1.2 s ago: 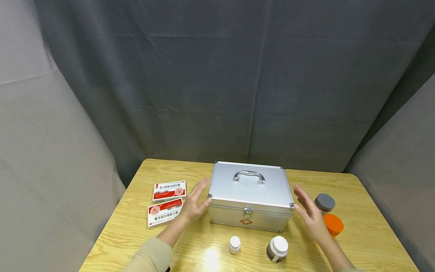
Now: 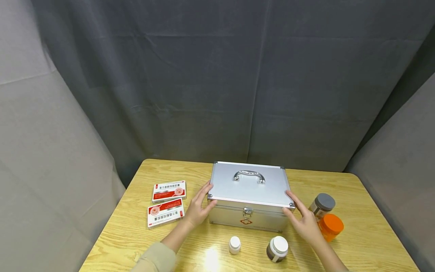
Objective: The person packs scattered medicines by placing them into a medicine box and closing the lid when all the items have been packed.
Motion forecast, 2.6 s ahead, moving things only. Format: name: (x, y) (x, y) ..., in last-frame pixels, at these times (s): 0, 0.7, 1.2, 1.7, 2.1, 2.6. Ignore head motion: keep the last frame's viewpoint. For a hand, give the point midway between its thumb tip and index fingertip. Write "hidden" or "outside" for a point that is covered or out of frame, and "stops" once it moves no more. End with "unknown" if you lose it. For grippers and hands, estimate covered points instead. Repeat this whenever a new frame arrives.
silver medicine case lid: (249, 184) (250, 184) (250, 181) (250, 176) (251, 171) (252, 163)
left hand: (221, 191) (221, 191) (222, 185) (223, 176) (223, 167) (223, 155)
right hand: (290, 199) (289, 198) (290, 192) (292, 184) (292, 178) (293, 168)

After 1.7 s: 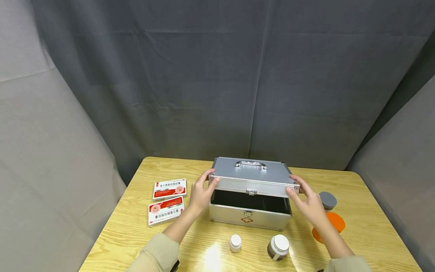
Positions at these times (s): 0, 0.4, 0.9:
silver medicine case lid: (251, 173) (252, 168) (253, 161)
left hand: (223, 173) (224, 164) (224, 153)
right hand: (294, 181) (294, 175) (294, 165)

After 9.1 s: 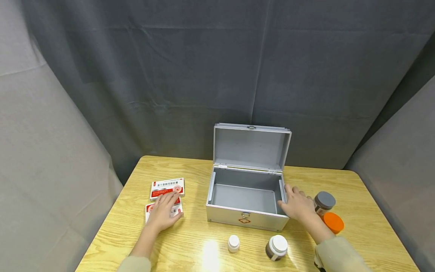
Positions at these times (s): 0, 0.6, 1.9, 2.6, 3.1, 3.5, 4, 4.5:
red and white medicine carton: (164, 211) (164, 210) (165, 210) (167, 212) (170, 204) (174, 197) (182, 188) (194, 183)
left hand: (189, 202) (185, 206) (183, 207) (185, 208) (189, 201) (193, 194) (200, 186) (212, 181)

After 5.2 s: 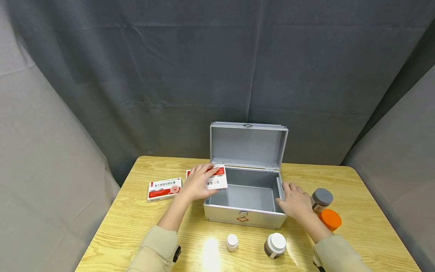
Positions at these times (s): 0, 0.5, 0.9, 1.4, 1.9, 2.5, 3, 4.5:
red and white medicine carton: hidden (217, 179) (225, 178) (231, 180) (236, 183) (242, 186) (247, 189) (256, 193)

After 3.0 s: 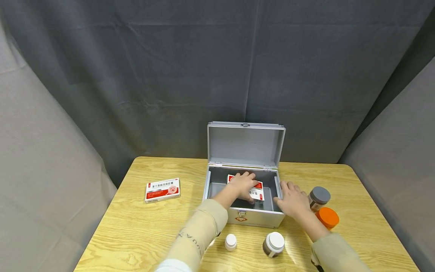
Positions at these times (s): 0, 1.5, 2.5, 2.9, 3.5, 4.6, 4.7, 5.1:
red and white medicine carton: (245, 188) (254, 192) stops
left hand: (261, 192) (269, 197) (267, 197) (266, 197) (267, 197) (267, 194) (266, 193) (262, 191)

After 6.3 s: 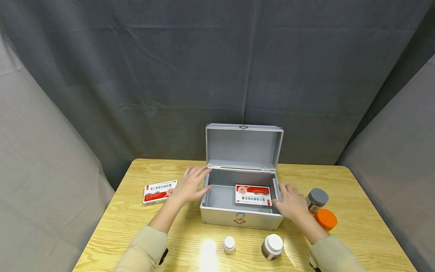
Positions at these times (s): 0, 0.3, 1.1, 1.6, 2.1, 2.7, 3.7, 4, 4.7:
red and white medicine carton: (160, 192) (160, 192) (160, 192) (160, 192) (161, 192) (161, 191) (166, 192) (170, 188) (177, 179)
left hand: (217, 177) (204, 176) (186, 182) (181, 186) (179, 188) (178, 189) (182, 188) (185, 185) (192, 177)

